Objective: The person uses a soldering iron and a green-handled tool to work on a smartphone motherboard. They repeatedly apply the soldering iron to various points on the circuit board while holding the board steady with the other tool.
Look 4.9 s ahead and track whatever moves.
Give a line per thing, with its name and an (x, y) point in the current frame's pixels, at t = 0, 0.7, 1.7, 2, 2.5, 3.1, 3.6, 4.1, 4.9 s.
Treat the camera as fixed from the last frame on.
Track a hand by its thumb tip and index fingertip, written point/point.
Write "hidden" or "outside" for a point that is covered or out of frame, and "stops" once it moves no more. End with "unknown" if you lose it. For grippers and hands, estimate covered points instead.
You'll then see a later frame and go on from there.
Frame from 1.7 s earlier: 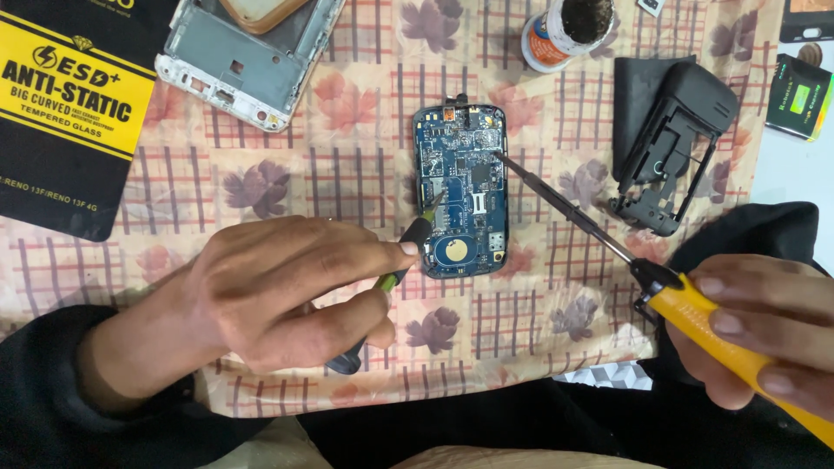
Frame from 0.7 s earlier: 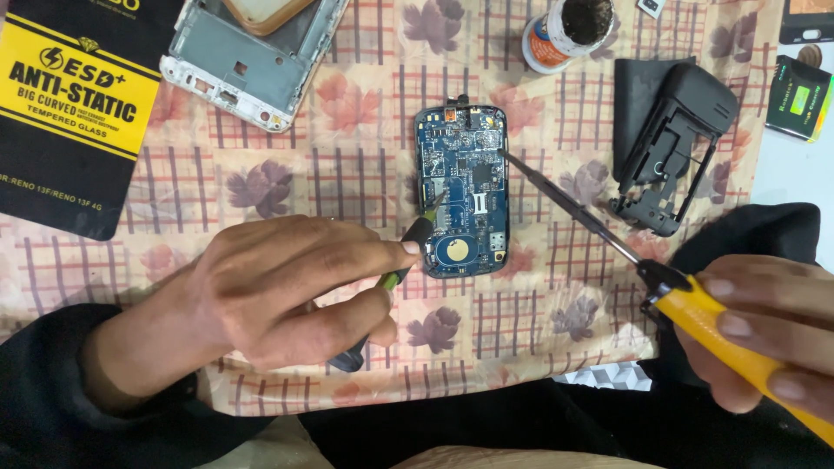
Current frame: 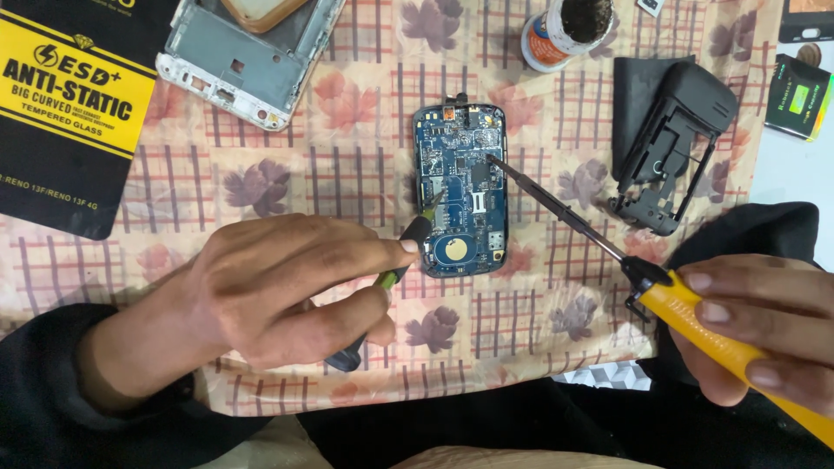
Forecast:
yellow soldering iron: (666, 294) (659, 296) (659, 297) (648, 295) (640, 295) (640, 301) (643, 303) (640, 324) (599, 355)
left hand: (397, 331)/(376, 286) (399, 331)/(376, 284) (397, 332)/(375, 286) (397, 330)/(375, 288) (399, 329)/(377, 288) (400, 330)/(375, 288) (397, 332)/(373, 288) (394, 326)/(371, 279) (401, 310)/(365, 290)
right hand: (673, 363)/(755, 354) (664, 377)/(760, 366) (655, 375)/(753, 369) (648, 362)/(728, 353) (642, 357)/(721, 352) (636, 357)/(713, 352) (650, 374)/(745, 365) (665, 397)/(745, 378) (601, 430)/(664, 412)

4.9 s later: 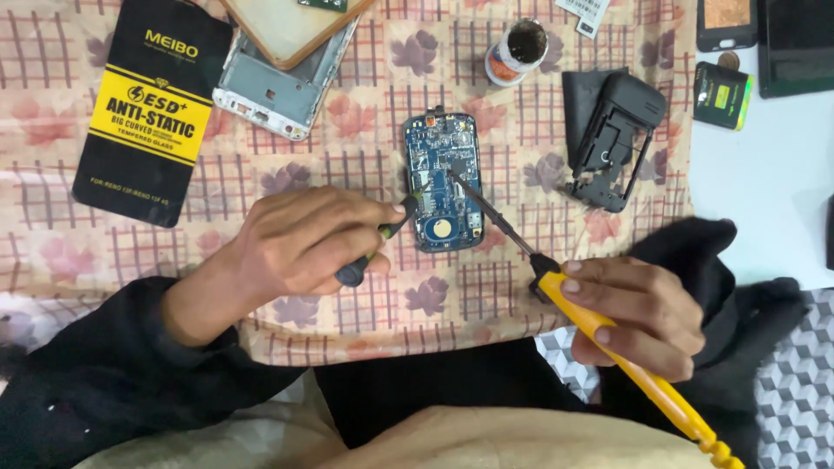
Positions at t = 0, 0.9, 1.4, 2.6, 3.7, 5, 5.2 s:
yellow soldering iron: (558, 285) (589, 309) (609, 304) (601, 332) (614, 314) (597, 312) (596, 314)
green and black screwdriver: (384, 232) (387, 246) (375, 246) (381, 248) (388, 244) stops
left hand: (395, 255)/(366, 238) (393, 279)/(363, 253) (385, 274)/(357, 252) (392, 259)/(377, 245) (398, 264)/(379, 242) stops
right hand: (562, 346)/(610, 324) (610, 386)/(650, 372) (659, 380)/(684, 363) (646, 414)/(663, 385) (660, 391)/(683, 365) (639, 392)/(659, 362) (635, 388)/(654, 360)

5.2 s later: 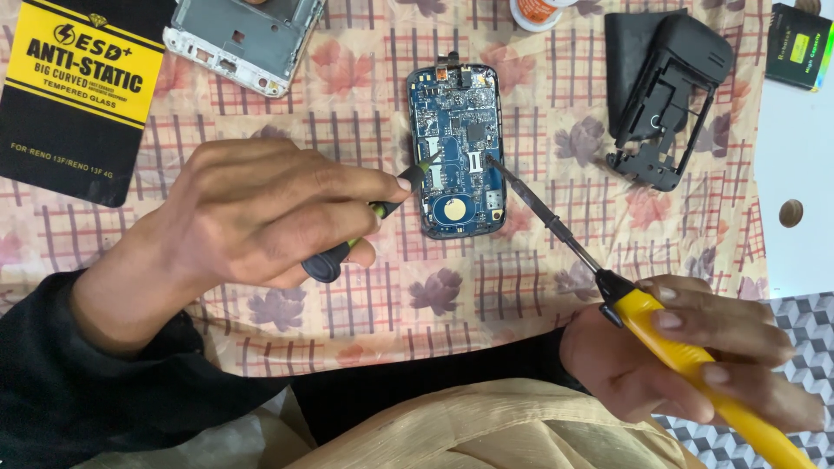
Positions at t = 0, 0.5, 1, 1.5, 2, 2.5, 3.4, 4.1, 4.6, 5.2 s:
yellow soldering iron: (635, 309) (630, 309) (624, 308) (622, 311) (624, 315) (629, 321) (620, 325) stops
right hand: (691, 407)/(714, 370) (687, 407)/(713, 376) (694, 394)/(703, 376) (597, 388)/(717, 406) (675, 417)/(704, 409) (671, 437)/(699, 428) (607, 364)/(662, 378) (652, 393)/(664, 400) (620, 370)/(665, 386) (620, 386)/(663, 397)

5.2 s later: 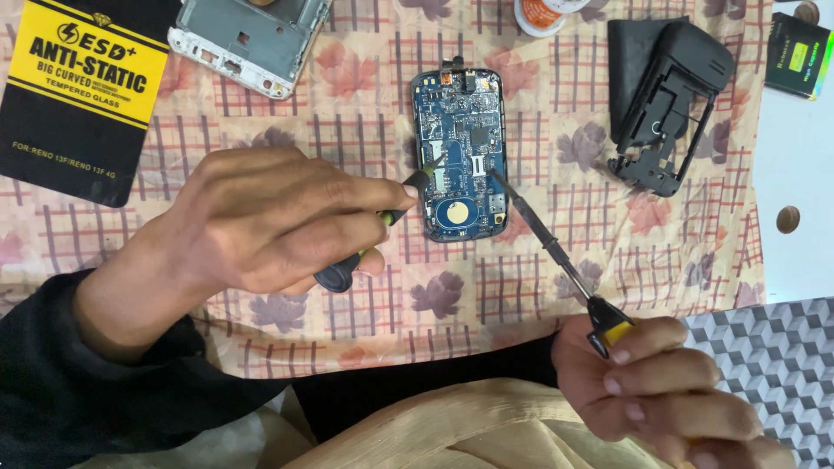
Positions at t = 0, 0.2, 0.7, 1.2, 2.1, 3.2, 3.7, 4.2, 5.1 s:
yellow soldering iron: (619, 335) (618, 331) (623, 332) (617, 330) (645, 305) (593, 265) stops
left hand: (386, 250)/(374, 225) (388, 237)/(377, 225) (388, 245)/(375, 226) (389, 250)/(373, 231) (387, 244)/(379, 233) (389, 243)/(382, 226) (391, 249)/(384, 231) (393, 228)/(383, 226) (392, 236)/(383, 231)
right hand: (619, 391)/(662, 403) (604, 391)/(644, 394) (609, 397)/(646, 382) outside/(725, 439) (662, 339)/(732, 402) (621, 318)/(680, 319) (626, 312)/(685, 334) (625, 328)/(686, 332) (625, 322)/(679, 326)

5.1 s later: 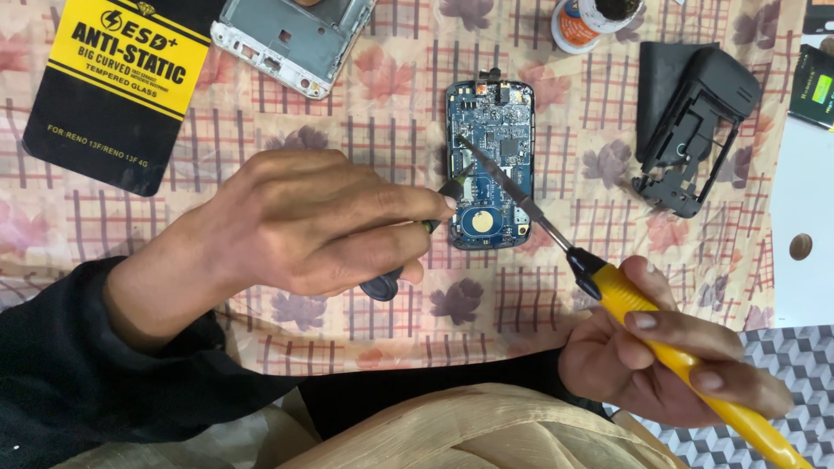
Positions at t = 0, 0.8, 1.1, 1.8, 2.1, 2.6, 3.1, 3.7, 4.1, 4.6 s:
yellow soldering iron: (612, 283) (612, 281) (619, 283) (623, 284) (629, 286) (648, 278) stops
right hand: (643, 337)/(696, 343) (638, 335)/(698, 351) (648, 335)/(702, 356) (657, 334)/(707, 360) (664, 328)/(711, 362) (678, 337)/(754, 342) (683, 332)/(741, 342) (686, 327)/(751, 338) (690, 325)/(738, 357) (691, 326)/(740, 359)

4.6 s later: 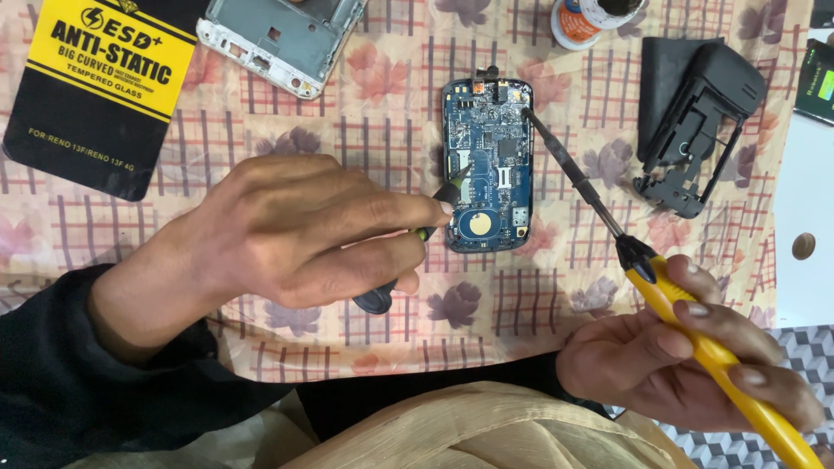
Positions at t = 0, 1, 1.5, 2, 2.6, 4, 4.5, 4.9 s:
yellow soldering iron: (652, 278) (645, 276) (648, 285) (648, 282) (642, 284) (643, 295) (632, 279) (631, 287)
left hand: (413, 254)/(405, 242) (416, 275)/(401, 244) (413, 275)/(406, 247) (411, 263)/(405, 245) (413, 269)/(402, 244) (411, 280)/(407, 249) (411, 255)/(403, 243) (412, 265)/(402, 249)
right hand: (695, 331)/(744, 365) (680, 330)/(729, 366) (681, 335)/(734, 363) (681, 333)/(732, 368) (673, 331)/(727, 374) (675, 342)/(728, 362) (671, 329)/(699, 349) (664, 332)/(698, 364)

